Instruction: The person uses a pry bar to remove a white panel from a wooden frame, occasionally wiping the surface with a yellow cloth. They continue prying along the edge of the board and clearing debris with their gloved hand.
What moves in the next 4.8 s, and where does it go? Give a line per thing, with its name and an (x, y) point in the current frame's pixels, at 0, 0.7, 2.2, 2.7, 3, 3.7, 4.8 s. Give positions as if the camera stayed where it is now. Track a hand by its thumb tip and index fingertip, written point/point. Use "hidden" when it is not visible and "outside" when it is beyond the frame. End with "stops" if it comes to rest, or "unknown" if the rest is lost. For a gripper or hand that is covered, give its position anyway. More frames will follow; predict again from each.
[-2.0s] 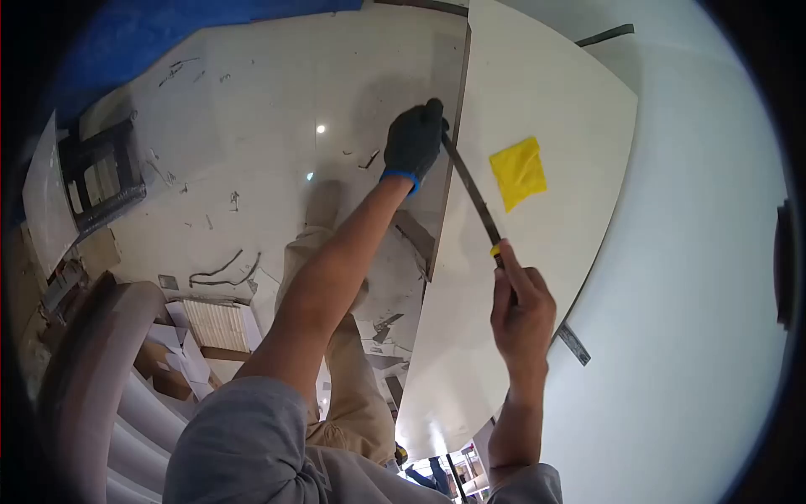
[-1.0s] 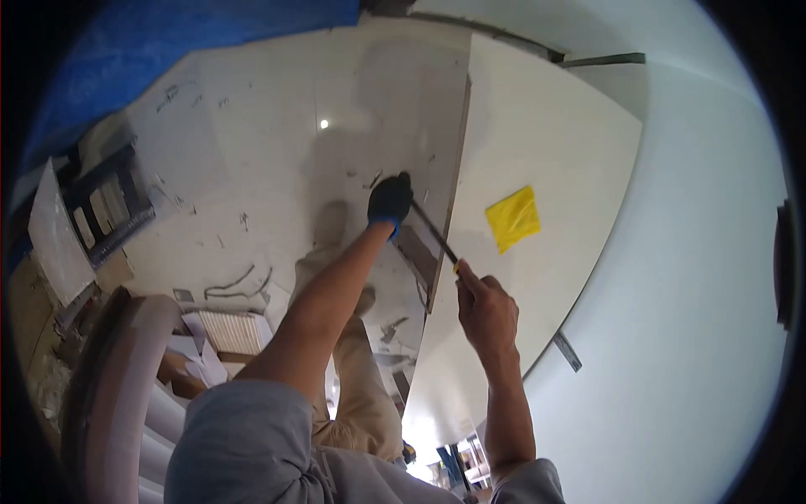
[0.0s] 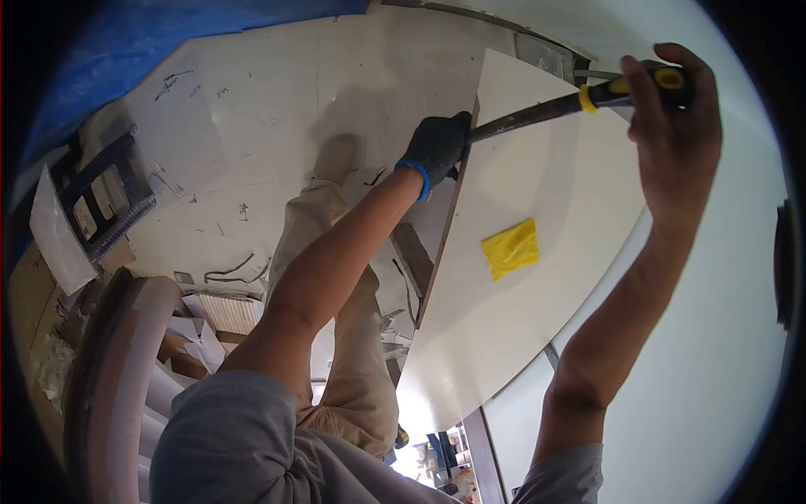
metal file with black and yellow handle: (564, 106) (509, 96) (402, 247) (498, 171) (515, 91) (483, 83) (490, 71)
left hand: (466, 119)/(465, 146) (453, 136)/(458, 150) (390, 289)/(379, 292) (515, 139)/(515, 123) (585, 114)/(570, 109) (533, 73)/(541, 86) (541, 74)/(546, 89)
right hand: (626, 60)/(651, 52) (524, 31)/(548, 23) (352, 329)/(367, 289) (421, 221)/(415, 213) (432, 155)/(421, 164) (409, 85)/(431, 120) (408, 69)/(432, 105)

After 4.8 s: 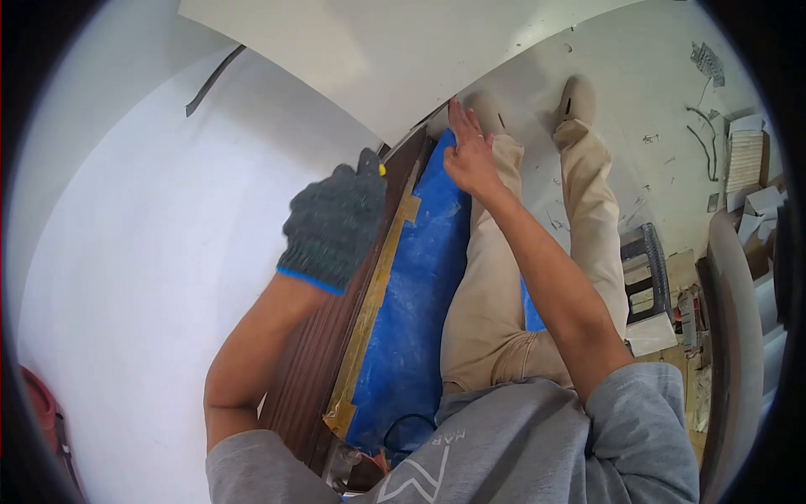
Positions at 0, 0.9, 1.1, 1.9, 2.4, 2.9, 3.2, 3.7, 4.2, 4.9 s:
metal file with black and yellow handle: (398, 147) (272, 73) (283, 74) (325, 28) (283, 122) (446, 137) (452, 135) (444, 135) (466, 113) (455, 132)
left hand: (372, 190)/(364, 158) (313, 94)/(292, 91) (319, 82)/(320, 85) (376, 38)/(372, 46) (310, 173)/(285, 151) (410, 207)/(391, 138) (436, 197)/(429, 129) (437, 183)/(439, 134) (457, 155)/(462, 113) (436, 201)/(433, 145)
right hand: (451, 151)/(455, 102) (538, 19)/(533, 19) (536, 17)/(531, 15) outside (594, 86)/(586, 74) (533, 134)/(553, 94) (513, 116)/(530, 74) (493, 128)/(502, 81) (496, 118)/(510, 71) (501, 126)/(513, 73)

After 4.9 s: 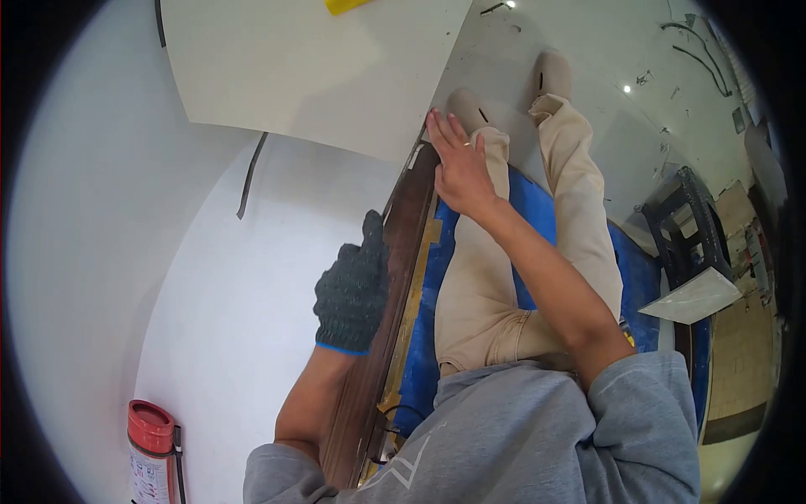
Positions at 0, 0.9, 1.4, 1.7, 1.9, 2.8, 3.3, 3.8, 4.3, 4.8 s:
metal file with black and yellow handle: (392, 195) (392, 198) (390, 200) (403, 174) (392, 196) (394, 184) (407, 163) (399, 174) (403, 182) (510, 179)
left hand: (382, 254)/(370, 219) (382, 258)/(372, 224) (379, 258)/(368, 228) (394, 231)/(384, 197) (380, 256)/(371, 220) (382, 239)/(373, 206) (401, 210)/(392, 174) (391, 229)/(379, 196) (399, 220)/(387, 199) (539, 229)/(533, 222)

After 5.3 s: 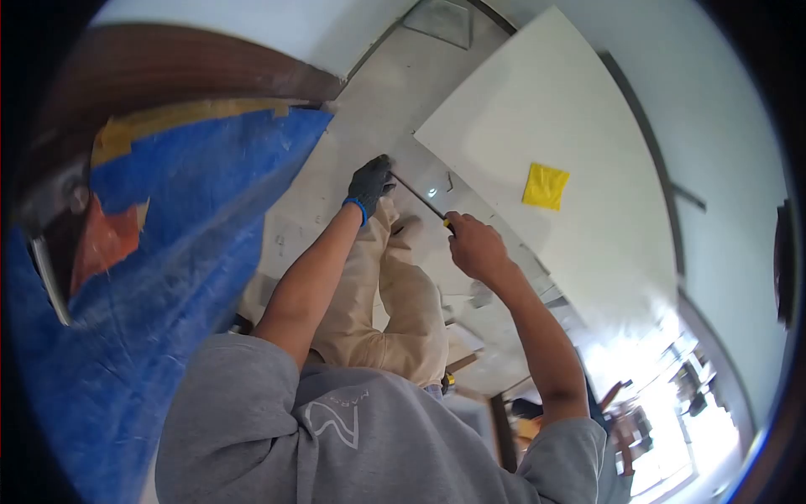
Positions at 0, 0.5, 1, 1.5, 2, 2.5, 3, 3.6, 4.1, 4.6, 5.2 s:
metal file with black and yellow handle: (433, 209) (459, 165) (475, 177) (481, 172) (502, 201) (529, 236) (546, 252) (549, 253) (542, 265) (562, 282) (565, 285)
left hand: (384, 158)/(388, 160) (394, 135)/(399, 132) (431, 150)/(443, 154) (428, 150)/(439, 149) (452, 172)/(462, 173) (492, 200)/(498, 203) (499, 219)/(511, 220) (487, 218)/(496, 208) (498, 193)/(497, 192) (517, 240)/(519, 231) (525, 248)/(527, 239)
right hand: (455, 239)/(451, 219) (486, 193)/(466, 173) (487, 197)/(478, 182) (495, 199)/(483, 179) (523, 229)/(512, 210) (544, 264)/(537, 247) (564, 281)/(556, 265) (573, 272)/(567, 254) (566, 289)/(556, 273) (575, 311)/(568, 296) (580, 312)/(572, 297)

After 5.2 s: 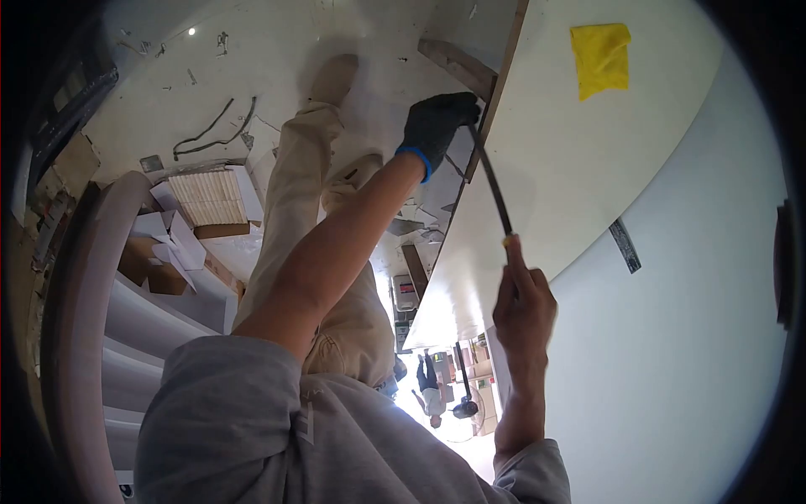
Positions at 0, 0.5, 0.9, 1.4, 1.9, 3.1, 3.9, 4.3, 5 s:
metal file with black and yellow handle: (500, 205) (485, 202) (478, 201) (480, 255) (562, 274) (489, 206) (462, 199) (471, 243) (490, 218)
left hand: (467, 105)/(474, 100) (452, 105)/(457, 98) (449, 120)/(451, 116) (384, 141)/(394, 135) (434, 266)/(428, 269) (463, 97)/(469, 110) (447, 121)/(443, 118) (449, 150)/(450, 155) (455, 116)/(459, 128)
right hand: (507, 267)/(512, 234) (489, 251)/(494, 223) (485, 254)/(487, 227) (472, 314)/(480, 303) (532, 297)/(534, 295) (492, 265)/(498, 241) (462, 252)/(469, 227) (474, 290)/(479, 268) (493, 275)/(498, 251)

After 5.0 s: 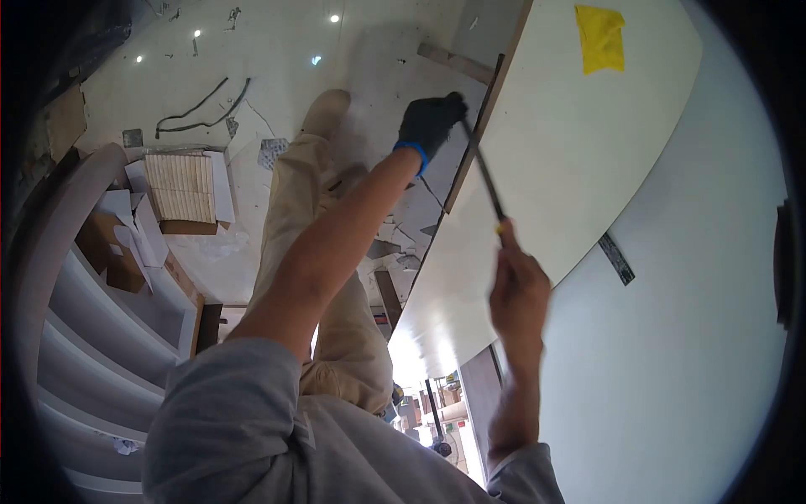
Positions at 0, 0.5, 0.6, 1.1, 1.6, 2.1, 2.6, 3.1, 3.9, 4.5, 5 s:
metal file with black and yellow handle: (494, 197) (544, 166) (511, 159) (494, 116) (497, 120) (538, 11) outside outside hidden hidden (554, 40)
left hand: (457, 96)/(458, 113) (493, 44)/(487, 72) (479, 60)/(468, 74) (463, 55)/(451, 65) (449, 50)/(453, 64) (448, 22)/(451, 36) outside outside unknown
right hand: (503, 253)/(510, 222) (556, 236)/(563, 198) (520, 213)/(526, 181) (513, 151)/(514, 124) (547, 156)/(542, 132) (572, 52)/(563, 34) unknown

